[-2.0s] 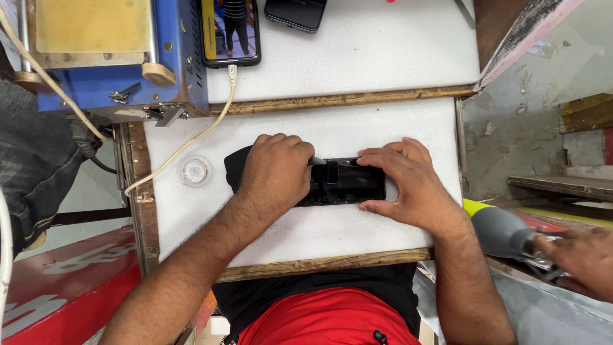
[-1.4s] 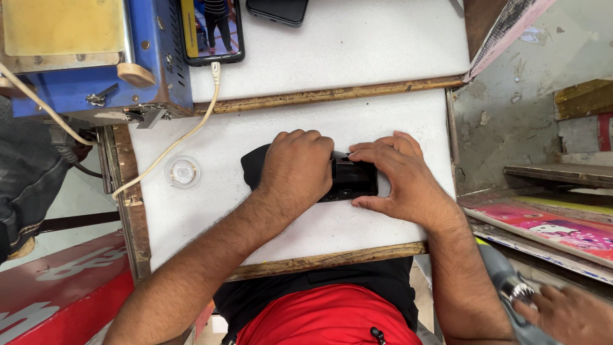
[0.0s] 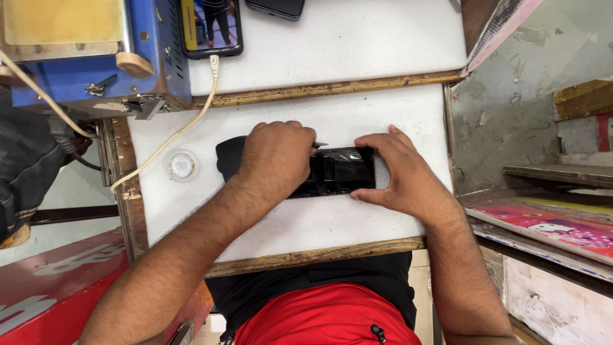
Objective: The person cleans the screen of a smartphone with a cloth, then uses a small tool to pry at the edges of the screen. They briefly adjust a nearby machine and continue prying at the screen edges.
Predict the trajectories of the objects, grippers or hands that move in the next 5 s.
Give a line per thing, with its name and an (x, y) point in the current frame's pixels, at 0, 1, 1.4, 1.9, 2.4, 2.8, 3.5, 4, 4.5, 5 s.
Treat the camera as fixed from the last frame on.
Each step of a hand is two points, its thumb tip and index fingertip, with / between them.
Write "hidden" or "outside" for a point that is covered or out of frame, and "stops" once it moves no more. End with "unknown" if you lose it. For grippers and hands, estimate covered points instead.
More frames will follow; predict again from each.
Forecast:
black smartphone with cracked screen: (328, 172) (323, 173) (319, 170) (300, 159) (338, 143) (344, 143) (346, 144) stops
thin black prying sheet: (232, 157) (265, 149) (231, 160) (215, 176) (271, 152) (284, 148) (288, 155) (302, 165) (302, 158) (304, 167)
left hand: (305, 157)/(299, 155) (265, 162)/(259, 146) (235, 166)/(222, 160) (221, 181)/(212, 174) (289, 141)/(285, 129) (302, 133)/(298, 124) (309, 135)/(303, 137) (315, 154)/(309, 159) (315, 149)/(309, 151) (316, 158)/(311, 157)
right hand: (353, 198)/(358, 141) (353, 199)/(348, 146) (338, 200)/(327, 144) (306, 188)/(289, 126) (311, 153)/(347, 108) (313, 146)/(353, 111) (356, 147)/(367, 115) (388, 142)/(375, 111) (394, 146)/(376, 115) (395, 148)/(377, 117)

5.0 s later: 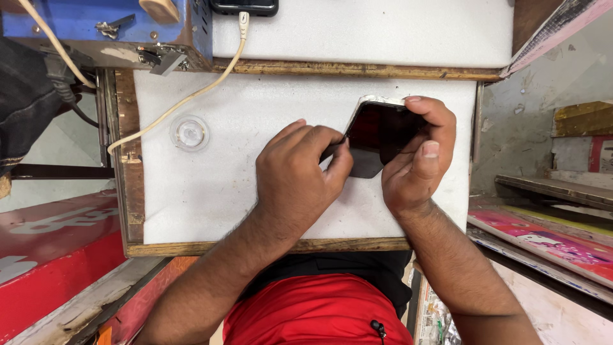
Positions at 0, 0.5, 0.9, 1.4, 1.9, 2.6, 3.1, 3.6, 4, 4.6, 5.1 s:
black smartphone with cracked screen: (378, 135) (376, 137) (374, 137) (373, 140) (375, 132) (358, 167) (314, 165) (327, 173) stops
thin black prying sheet: (329, 152) (250, 192) (246, 199) (319, 156) hidden hidden hidden hidden hidden hidden hidden
small round spool of cutting wire: (190, 132) (190, 132) (190, 132) (190, 132) hidden hidden (188, 127) (263, 203) (233, 171) (244, 270) (251, 228)
left hand: (343, 144)/(338, 142) (334, 166)/(324, 165) (329, 172)/(319, 175) (331, 154)/(326, 151) unknown
right hand: (433, 143)/(415, 108) (436, 143)/(413, 108) (435, 144)/(412, 109) (421, 146)/(409, 109) (402, 116)/(411, 79) (358, 123)/(345, 91) (307, 187)/(283, 117) (288, 212)/(259, 145) (351, 155)/(321, 134) (292, 306)/(259, 264) (414, 229)/(394, 220)

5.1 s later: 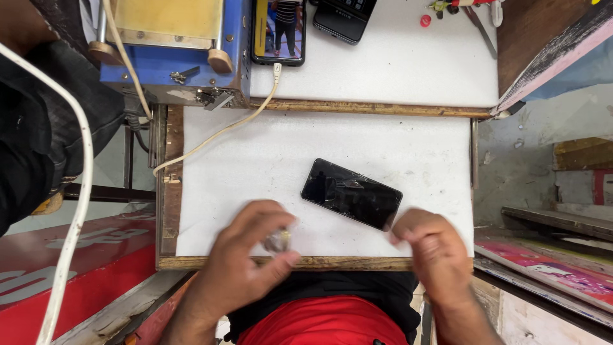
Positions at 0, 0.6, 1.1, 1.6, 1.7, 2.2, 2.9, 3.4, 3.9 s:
small round spool of cutting wire: (277, 240) (249, 211) (272, 236) (272, 194) (284, 196) (258, 177) (240, 172) (251, 176) (276, 218)
left hand: (296, 256)/(294, 222) (236, 198)/(253, 182) (285, 241)/(291, 224) (296, 213)/(292, 198) (304, 207)/(299, 196) (271, 175)/(280, 156) (237, 159)/(266, 126) (253, 178)/(267, 121) (289, 232)/(295, 145)
right hand: (419, 242)/(401, 236) (414, 211)/(395, 223) (492, 183)/(470, 214) (386, 194)/(378, 206) (384, 170)/(371, 183) (378, 158)/(371, 160) (469, 238)/(472, 231) (426, 297)/(428, 297) (310, 228)/(304, 200)

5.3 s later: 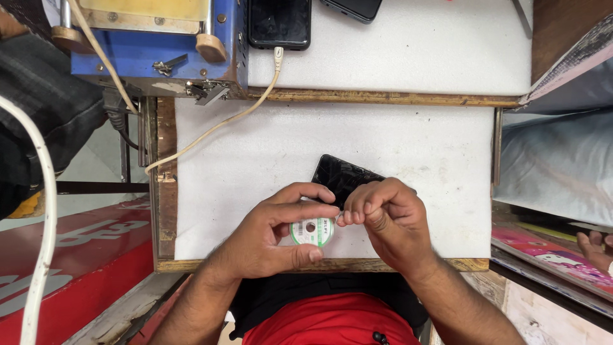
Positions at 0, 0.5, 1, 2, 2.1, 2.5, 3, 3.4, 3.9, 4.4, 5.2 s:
black smartphone with cracked screen: (349, 180) (349, 180) (349, 180) (349, 180) (349, 180) (343, 183) (337, 185) (339, 184) (341, 182) (341, 183) (347, 186)
small round spool of cutting wire: (311, 228) (286, 217) (297, 201) (293, 175) (292, 175) (287, 175) hidden hidden hidden hidden hidden
left hand: (318, 256)/(332, 215) (282, 216)/(292, 192) (318, 209)/(313, 188) (303, 179)/(317, 159) (304, 181)/(318, 161) (314, 219)/(316, 165) (314, 218)/(317, 165) (316, 217)/(316, 169) stops
right hand: (372, 212)/(367, 214) (394, 181)/(394, 180) (401, 160)/(375, 176) (347, 172)/(346, 158) (348, 171)/(346, 159) (350, 170)/(347, 159) (355, 165)/(354, 162) (353, 168)/(353, 162) (354, 166)/(355, 162) (355, 164)/(356, 162) (356, 165)/(361, 162)

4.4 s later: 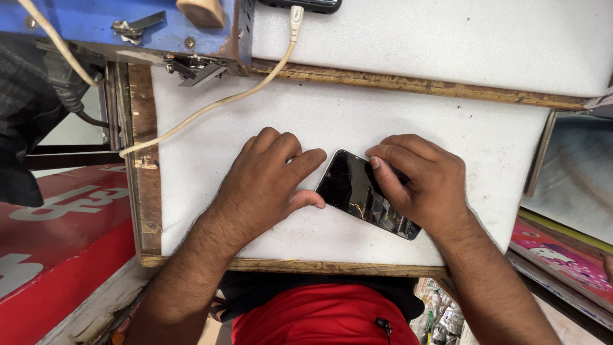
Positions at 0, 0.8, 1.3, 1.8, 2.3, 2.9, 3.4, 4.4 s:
right hand: (373, 156)/(374, 153) (372, 156)/(379, 153) (375, 153)/(383, 155) (377, 155)/(385, 158) (379, 152)/(390, 158) (357, 145)/(382, 142) (357, 142)/(377, 146) (384, 156)/(395, 163)

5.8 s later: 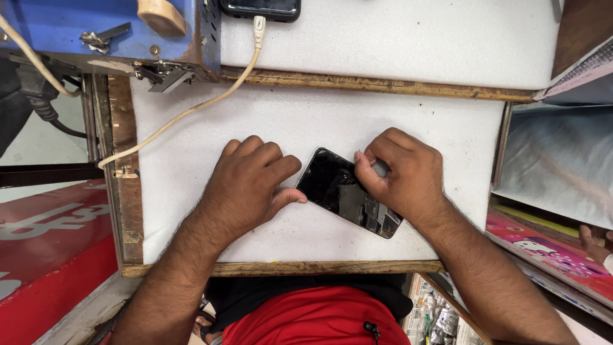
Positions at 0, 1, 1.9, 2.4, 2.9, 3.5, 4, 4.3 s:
right hand: (362, 154)/(372, 161) (361, 155)/(379, 168) (366, 156)/(381, 171) (370, 156)/(383, 171) (366, 155)/(383, 170) (371, 157)/(386, 174) stops

